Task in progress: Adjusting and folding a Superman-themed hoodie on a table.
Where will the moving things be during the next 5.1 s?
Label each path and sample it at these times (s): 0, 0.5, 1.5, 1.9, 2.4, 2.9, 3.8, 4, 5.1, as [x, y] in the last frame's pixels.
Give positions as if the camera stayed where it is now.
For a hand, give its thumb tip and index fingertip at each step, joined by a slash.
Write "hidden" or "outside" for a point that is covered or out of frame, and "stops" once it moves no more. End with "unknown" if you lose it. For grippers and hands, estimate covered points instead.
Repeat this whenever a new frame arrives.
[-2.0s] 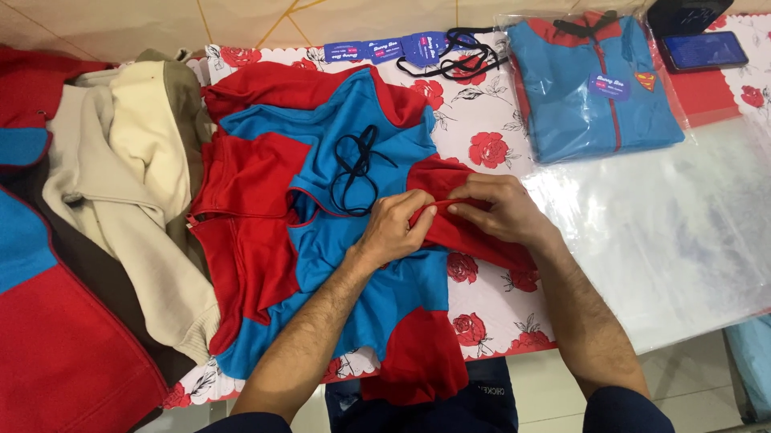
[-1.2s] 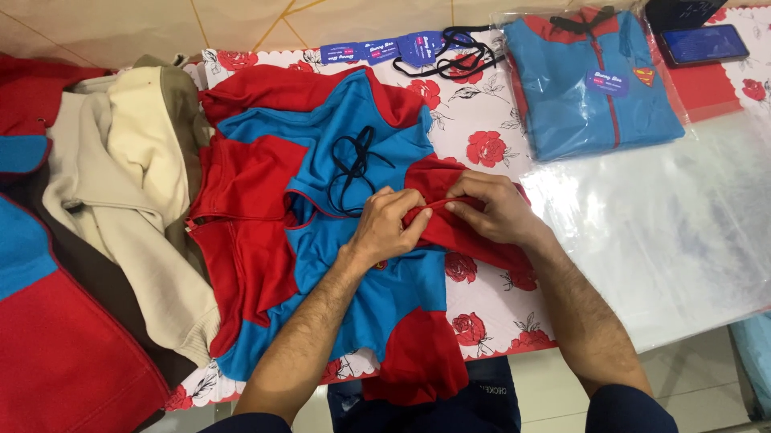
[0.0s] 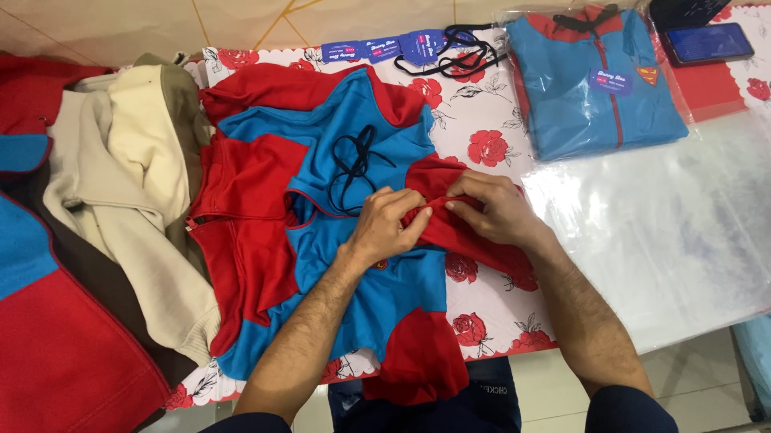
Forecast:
left hand: [429, 208]/[426, 213] [436, 207]/[438, 202] [430, 207]/[428, 214] [445, 208]/[434, 192] [433, 206]/[434, 211] [434, 206]/[434, 214] [430, 204]/[429, 210] [429, 205]/[426, 215] [432, 202]/[440, 209]

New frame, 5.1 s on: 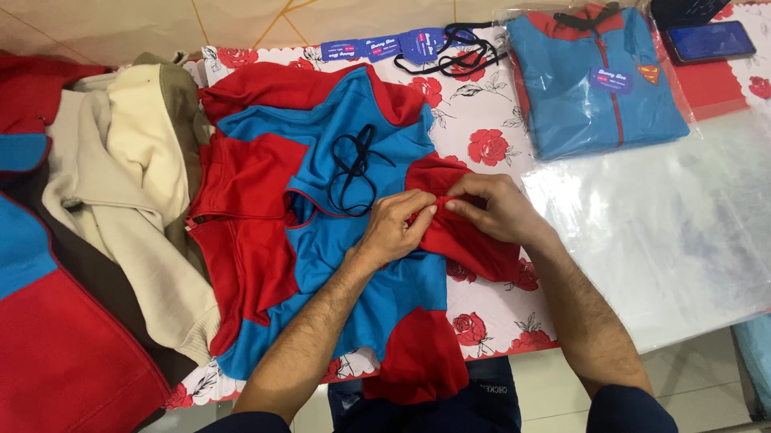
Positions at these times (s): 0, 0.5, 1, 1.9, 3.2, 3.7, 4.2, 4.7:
left hand: [433, 202]/[441, 209] [422, 203]/[417, 210] [428, 207]/[423, 171] [437, 207]/[443, 210] [434, 204]/[441, 205] [428, 202]/[417, 214] [433, 200]/[433, 204] [435, 203]/[432, 212]

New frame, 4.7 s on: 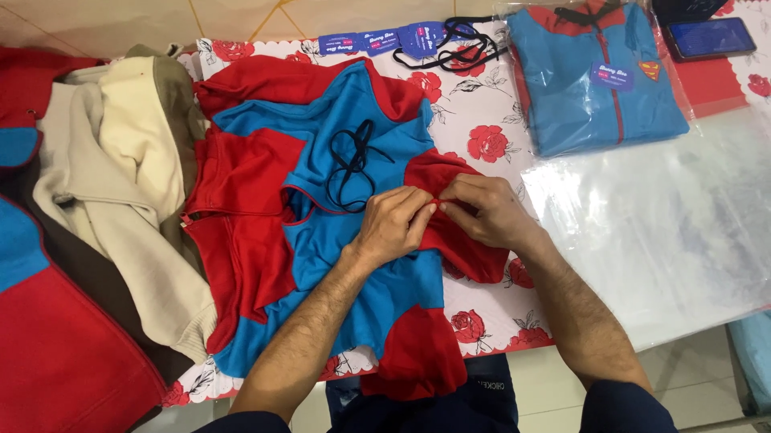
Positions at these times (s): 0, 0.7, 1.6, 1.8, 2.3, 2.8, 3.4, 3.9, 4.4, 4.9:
right hand: [440, 205]/[439, 206] [450, 201]/[448, 198] [451, 201]/[447, 199] [449, 201]/[445, 201] [451, 203]/[446, 201] [445, 204]/[441, 203] [441, 203]/[439, 200] [441, 207]/[438, 208] [450, 200]/[446, 199] [451, 204]/[453, 199]

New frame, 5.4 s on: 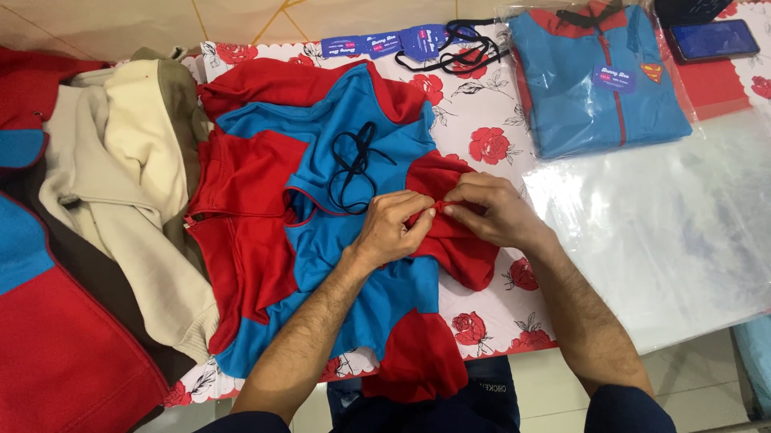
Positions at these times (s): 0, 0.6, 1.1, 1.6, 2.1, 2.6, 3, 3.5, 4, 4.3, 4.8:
left hand: [432, 205]/[437, 215] [423, 204]/[416, 210] [429, 202]/[428, 212] [428, 202]/[421, 219] [428, 207]/[423, 219] [436, 223]/[434, 233] [443, 227]/[443, 227] [439, 214]/[434, 216] stops
right hand: [444, 208]/[444, 207] [448, 201]/[448, 201] [444, 207]/[447, 203] [443, 209]/[443, 204] [462, 200]/[460, 192] [466, 219]/[469, 219] [469, 205]/[464, 197] [473, 187]/[464, 183] [460, 205]/[459, 200] [450, 210]/[448, 205] [445, 211]/[441, 207]

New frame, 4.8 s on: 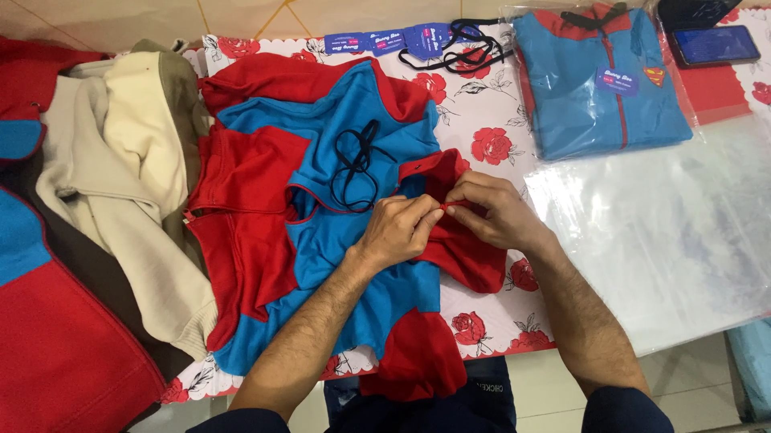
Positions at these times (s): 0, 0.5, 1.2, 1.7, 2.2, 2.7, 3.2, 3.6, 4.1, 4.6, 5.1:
left hand: [441, 208]/[435, 219] [436, 207]/[437, 212] [438, 210]/[436, 217] [425, 204]/[409, 208] [405, 199]/[379, 200] [381, 170]/[362, 157] [441, 205]/[440, 198] [435, 203]/[437, 203] [437, 203]/[436, 206] [432, 202]/[423, 209] [433, 202]/[436, 202]
right hand: [445, 209]/[442, 205] [448, 204]/[447, 200] [443, 207]/[443, 204] [469, 185]/[471, 186] [484, 173]/[483, 175] [482, 173]/[483, 175] [445, 201]/[446, 198] [451, 195]/[450, 193] [446, 201]/[445, 196] stops

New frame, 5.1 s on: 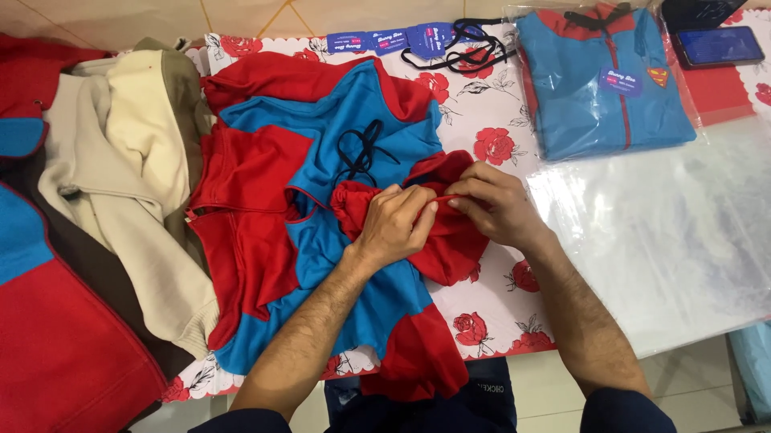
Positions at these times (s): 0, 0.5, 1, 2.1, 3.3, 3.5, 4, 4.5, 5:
left hand: [436, 203]/[439, 203] [438, 206]/[435, 213] [444, 211]/[435, 203] [431, 208]/[422, 213] [435, 205]/[435, 211] [431, 205]/[427, 212] [434, 205]/[433, 207] [434, 206]/[432, 211] [432, 206]/[421, 215]

